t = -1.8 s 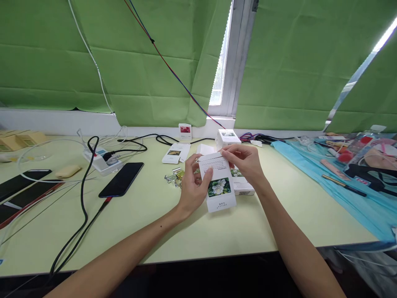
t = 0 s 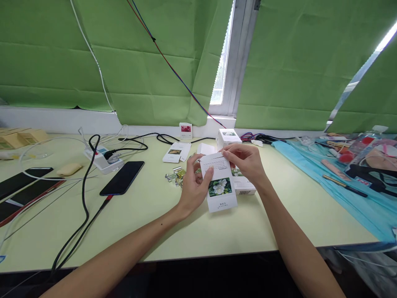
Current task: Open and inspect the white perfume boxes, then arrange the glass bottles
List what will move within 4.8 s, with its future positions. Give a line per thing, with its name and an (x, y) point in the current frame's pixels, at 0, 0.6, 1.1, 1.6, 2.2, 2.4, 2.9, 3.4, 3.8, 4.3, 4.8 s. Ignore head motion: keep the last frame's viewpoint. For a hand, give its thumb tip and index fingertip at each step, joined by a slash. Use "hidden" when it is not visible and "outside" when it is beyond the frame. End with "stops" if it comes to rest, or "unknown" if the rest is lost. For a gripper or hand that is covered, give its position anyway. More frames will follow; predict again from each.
right hand: (223, 153)/(226, 160) (223, 152)/(226, 159) (225, 148)/(225, 155) (223, 151)/(222, 148) (218, 158)/(215, 146) (216, 160)/(212, 147) (216, 162)/(213, 150) (216, 162)/(214, 153) (215, 162)/(214, 154) stops

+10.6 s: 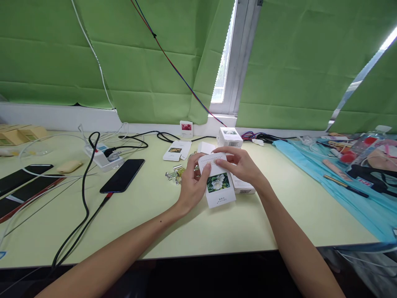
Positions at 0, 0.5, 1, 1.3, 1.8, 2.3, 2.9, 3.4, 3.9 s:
left hand: (210, 165)/(205, 157) (210, 165)/(206, 158) (210, 166)/(205, 156) (210, 165)/(207, 157) (210, 166)/(207, 158) (210, 165)/(208, 158) (210, 166)/(206, 157) (208, 164)/(204, 155) (203, 162)/(203, 153)
right hand: (215, 161)/(212, 155) (216, 161)/(213, 155) (215, 161)/(212, 155) (215, 161)/(212, 156) (215, 162)/(212, 156) (215, 161)/(212, 156) (215, 161)/(212, 155) (216, 161)/(213, 153) (220, 154)/(219, 147)

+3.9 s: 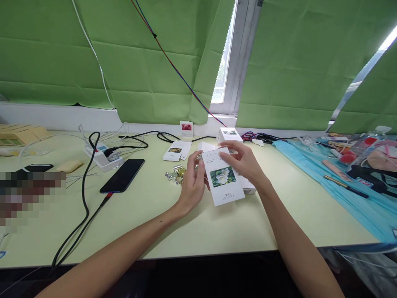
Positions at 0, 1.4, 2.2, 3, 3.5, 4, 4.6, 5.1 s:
white perfume box with white flower picture: (223, 176) (226, 170) (228, 172) (214, 167) (212, 166) (210, 167) (211, 172) (212, 173)
left hand: (203, 162)/(203, 152) (216, 184)/(222, 171) (211, 183)/(225, 174) (210, 169)/(214, 164) (209, 166)/(211, 166) (208, 168)/(208, 169) (212, 171)/(210, 169) (213, 174)/(210, 168)
right hand: (220, 154)/(220, 147) (234, 150)/(232, 149) (233, 150)/(231, 150) (225, 144)/(224, 148) (221, 148)/(220, 145) (211, 161)/(210, 150) (217, 153)/(212, 156) (216, 151)/(227, 167)

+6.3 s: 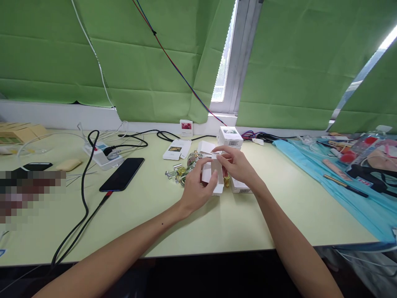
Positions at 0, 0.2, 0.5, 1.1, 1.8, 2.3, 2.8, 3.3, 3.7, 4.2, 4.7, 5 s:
left hand: (216, 173)/(213, 163) (218, 174)/(213, 162) (221, 174)/(213, 161) (221, 174)/(211, 163) (223, 176)/(215, 162) (223, 176)/(212, 161) (223, 175)/(213, 162) (213, 169)/(210, 163) (207, 164)/(209, 159) (207, 163)/(207, 155) (187, 153)/(198, 156) (185, 152)/(196, 158)
right hand: (217, 157)/(212, 155) (218, 157)/(213, 156) (218, 158)/(214, 157) (218, 162)/(213, 161) (220, 163)/(214, 165) (220, 162)/(214, 165) (219, 161)/(214, 164) (214, 160)/(210, 162) (213, 159)/(209, 158) (215, 156)/(213, 155) stops

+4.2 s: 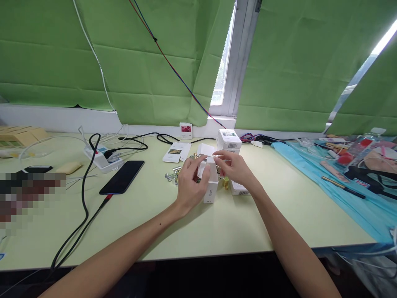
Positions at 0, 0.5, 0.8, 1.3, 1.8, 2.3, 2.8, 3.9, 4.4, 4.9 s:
plain white flat carton: (207, 149) (207, 149) (207, 149) (207, 149) (207, 149) hidden hidden (197, 131) (208, 128) (213, 143)
left hand: (207, 166)/(207, 157) (188, 156)/(198, 159) (186, 155)/(196, 161) (184, 155)/(194, 163) (181, 157)/(192, 165) (179, 158)/(191, 167) (180, 159)/(191, 167) (180, 157)/(191, 166) (184, 157)/(188, 157) (187, 158)/(190, 156)
right hand: (215, 159)/(213, 158) (218, 158)/(215, 157) (217, 158)/(214, 157) (210, 143)/(207, 142) (200, 156)/(193, 149) unknown

